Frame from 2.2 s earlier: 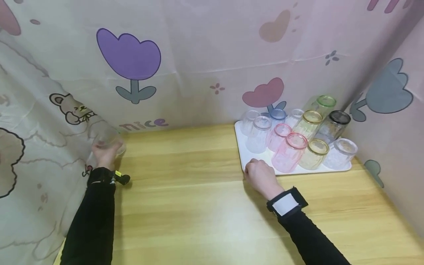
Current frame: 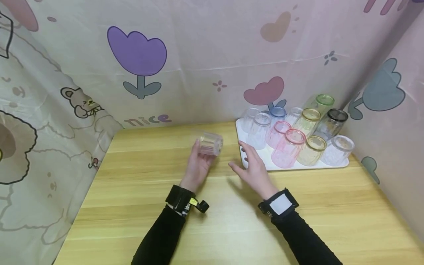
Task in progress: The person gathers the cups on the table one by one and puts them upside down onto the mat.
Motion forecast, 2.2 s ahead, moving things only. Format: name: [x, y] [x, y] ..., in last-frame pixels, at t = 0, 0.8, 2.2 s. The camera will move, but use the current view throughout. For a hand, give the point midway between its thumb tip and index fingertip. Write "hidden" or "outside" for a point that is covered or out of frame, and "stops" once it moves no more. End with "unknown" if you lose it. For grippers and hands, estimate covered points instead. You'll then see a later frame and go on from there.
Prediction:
clear glass cup: [209, 144] [231, 152] [257, 153]
left hand: [204, 139] [229, 149] [251, 169]
right hand: [238, 154] [237, 156] [260, 148]

